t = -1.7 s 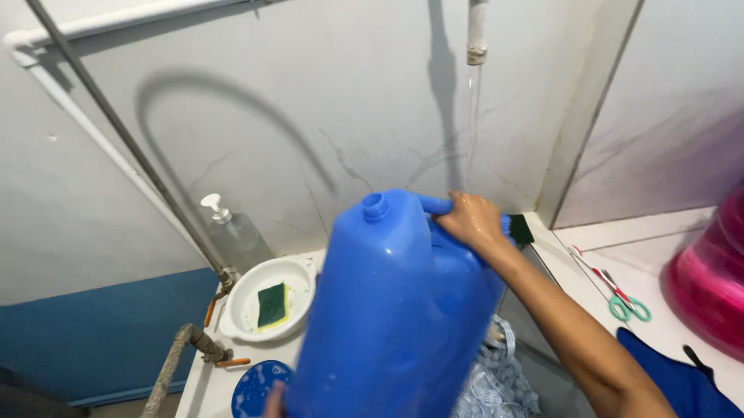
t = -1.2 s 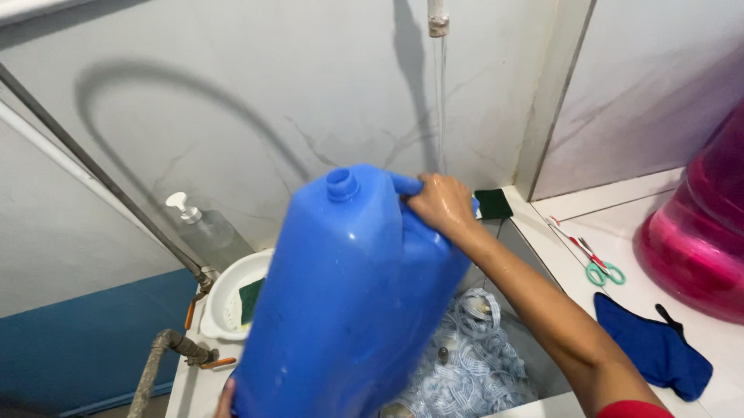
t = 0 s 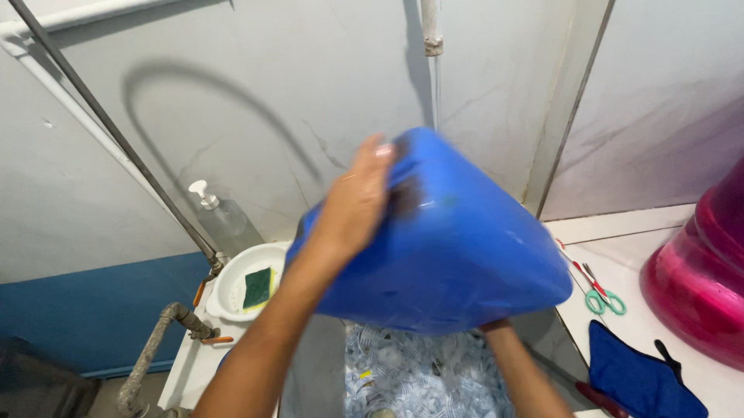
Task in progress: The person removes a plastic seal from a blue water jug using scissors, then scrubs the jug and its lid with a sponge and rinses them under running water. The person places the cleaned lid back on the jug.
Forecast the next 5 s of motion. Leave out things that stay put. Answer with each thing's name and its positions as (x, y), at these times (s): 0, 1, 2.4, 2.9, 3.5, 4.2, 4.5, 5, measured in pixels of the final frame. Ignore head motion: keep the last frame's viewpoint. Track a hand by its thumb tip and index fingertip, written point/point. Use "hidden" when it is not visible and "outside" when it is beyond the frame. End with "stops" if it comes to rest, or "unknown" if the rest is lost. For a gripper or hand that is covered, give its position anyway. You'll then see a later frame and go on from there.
blue plastic water jug: (436, 244) (441, 312) (368, 305) (374, 303) (361, 308) (369, 301) (359, 301) (358, 319)
left hand: (376, 158)/(374, 144) (434, 260)/(430, 254) (278, 364)/(266, 332) (278, 364)/(270, 330) (269, 371)/(256, 338) (277, 362)/(267, 329) (263, 358)/(251, 326) (269, 362)/(257, 327)
right hand: (468, 280)/(474, 265) (425, 225)/(419, 238) (446, 261)/(429, 269) (457, 255)/(429, 267) (470, 255)/(434, 265) (469, 250)/(440, 260) (440, 297)/(426, 306) (446, 258)/(441, 241)

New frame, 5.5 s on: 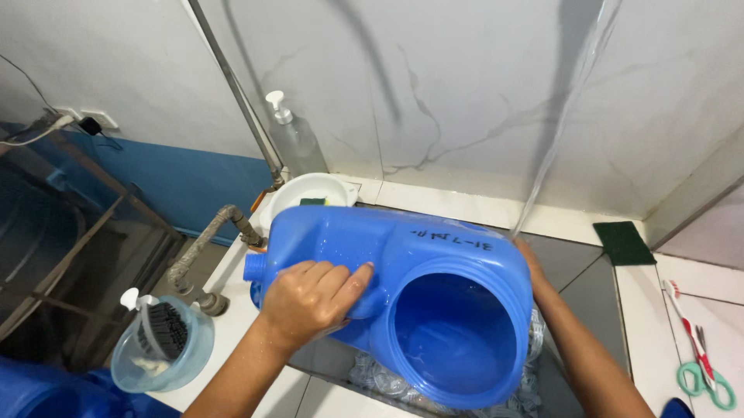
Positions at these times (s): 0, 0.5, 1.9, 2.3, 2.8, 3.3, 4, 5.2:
blue plastic water jug: (398, 296) (388, 291) (417, 305) (406, 283) (434, 283) (471, 314) (477, 311) (542, 207)
left hand: (348, 292)/(367, 266) (342, 278)/(345, 262) (417, 262)/(396, 252) (405, 267)/(365, 238) (435, 251)/(407, 247) (455, 257)/(452, 251) (494, 263)/(489, 255) (277, 236)/(280, 233)
right hand: (494, 244)/(491, 242) (498, 241)/(495, 247) (489, 319)/(476, 342) (493, 281)/(472, 288) (498, 274)/(482, 284) (523, 221)/(517, 225) (532, 199)/(514, 207) (559, 228)/(546, 216)

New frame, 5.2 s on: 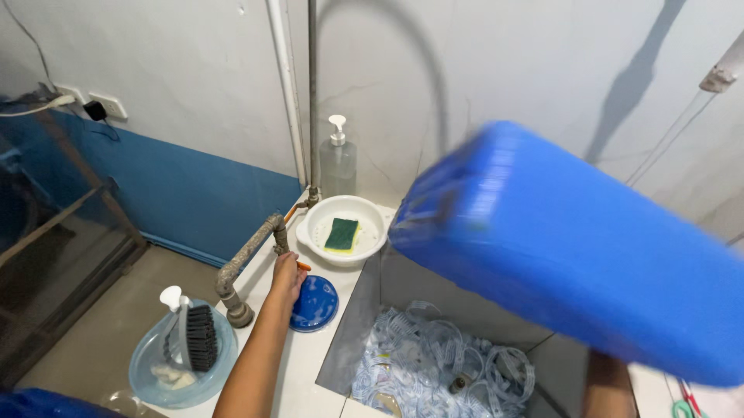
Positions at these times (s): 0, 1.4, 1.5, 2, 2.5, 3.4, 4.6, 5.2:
blue plastic water jug: (570, 255) (538, 297) (554, 301) (534, 299) (543, 301) (552, 262) (512, 365) (515, 401)
large round blue lid: (313, 303) (313, 303) (313, 303) (313, 303) (313, 303) (313, 303) (316, 295) (338, 287)
orange valve handle: (301, 266) (282, 243) (283, 242) (280, 243) (286, 252) (295, 268) stops
left hand: (295, 253)/(296, 250) (291, 249)/(271, 234) (292, 251)/(272, 235) (291, 253)/(272, 236) (297, 253)/(280, 232) (327, 227)/(317, 212) (342, 312)/(313, 275) (356, 299)/(318, 263)
right hand: (585, 274)/(572, 263) (526, 329)/(521, 315) (527, 329)/(521, 315) (522, 331)/(518, 317) (522, 332)/(520, 317) (512, 325)/(512, 309) (566, 360)/(574, 341) (532, 415)/(547, 374)

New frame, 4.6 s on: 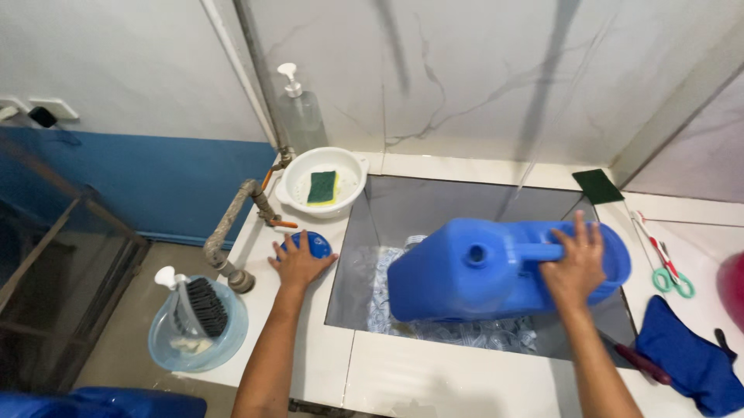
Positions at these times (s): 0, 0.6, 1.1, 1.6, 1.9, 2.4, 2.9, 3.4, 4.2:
blue plastic water jug: (500, 269) (503, 302) (505, 309) stops
large round blue lid: (307, 246) (324, 232) (485, 191) (492, 195) (507, 214) (535, 203) (551, 218) (493, 185) (473, 163)
red and white toothbrush: (654, 244) (654, 244) (654, 244) (654, 244) (654, 244) (652, 220) (610, 189) (554, 164) (506, 168)
left hand: (336, 257)/(302, 230) (343, 241)/(301, 215) (449, 173)/(484, 188) (476, 186)/(478, 197) (500, 192)/(500, 189) (534, 207)/(532, 199) (531, 227)/(540, 219) (467, 190)/(468, 174) (423, 160)/(456, 154)
right hand: (547, 253)/(553, 234) (522, 307)/(532, 269) (530, 183)/(522, 185) (530, 168)/(525, 177) (512, 171)/(503, 178) (648, 238)/(656, 242) (609, 222)/(587, 206) (541, 205)/(529, 186) (501, 217)/(491, 188)

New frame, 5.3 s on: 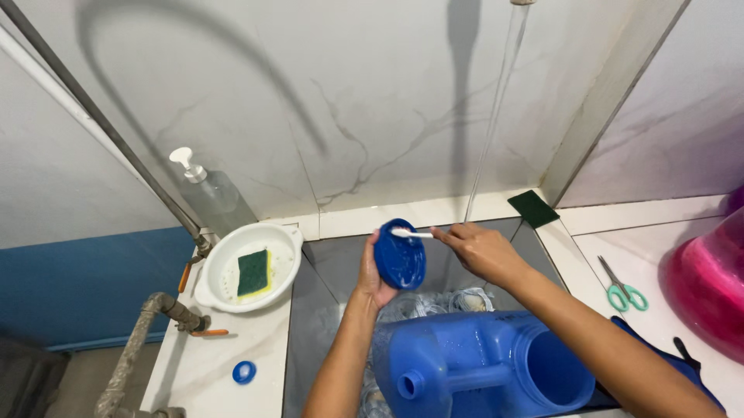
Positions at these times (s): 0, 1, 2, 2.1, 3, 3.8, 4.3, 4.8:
large round blue lid: (400, 254) (395, 249) (447, 262) (449, 264) (465, 231) (457, 252) (467, 245) (453, 226)
red and white toothbrush: (418, 235) (431, 238) (594, 267) stops
left hand: (375, 232)/(405, 233) (389, 243)/(396, 214) (423, 245)/(428, 243) (425, 250)/(428, 240) (396, 258)/(395, 249) (448, 238)/(451, 231) (437, 215)/(454, 217) (461, 251)/(460, 244)
right hand: (458, 246)/(432, 226) (444, 245)/(442, 240) (449, 223)/(440, 229) (452, 220)/(444, 228) (474, 267)/(455, 255) (456, 215)/(448, 222) (457, 206)/(449, 215) (467, 235)/(457, 221)

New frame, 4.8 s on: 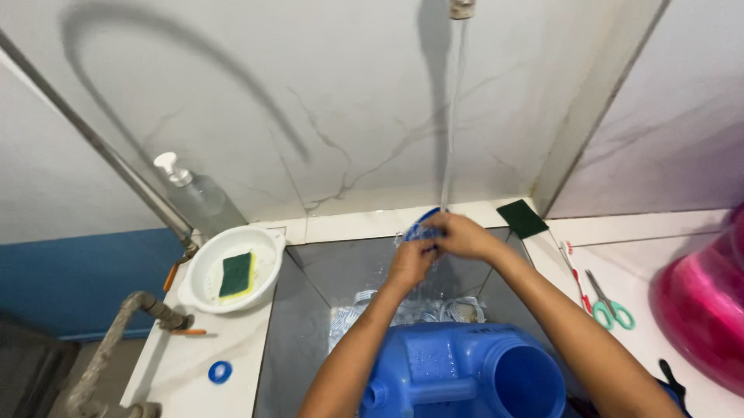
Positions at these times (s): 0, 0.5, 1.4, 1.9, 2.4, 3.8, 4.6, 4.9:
large round blue lid: (424, 230) (438, 239) (454, 229) (515, 269) (499, 291) (484, 294) (486, 295) (493, 297)
small blue cap: (220, 372) (220, 372) (410, 255) (444, 230) hidden (362, 375) hidden hidden
left hand: (434, 256)/(434, 248) (305, 317)/(306, 310) (414, 241)/(412, 240) (445, 225)/(450, 220) (409, 259)/(409, 255) (357, 355)/(355, 373) (349, 417)/(353, 374) (357, 417)/(357, 372)
right hand: (435, 240)/(426, 225) (446, 276)/(424, 259) (457, 251)/(456, 229) (526, 262)/(524, 256) (497, 310)/(503, 293) (478, 312)/(487, 290) (479, 316)/(486, 296) (478, 319)/(483, 301)

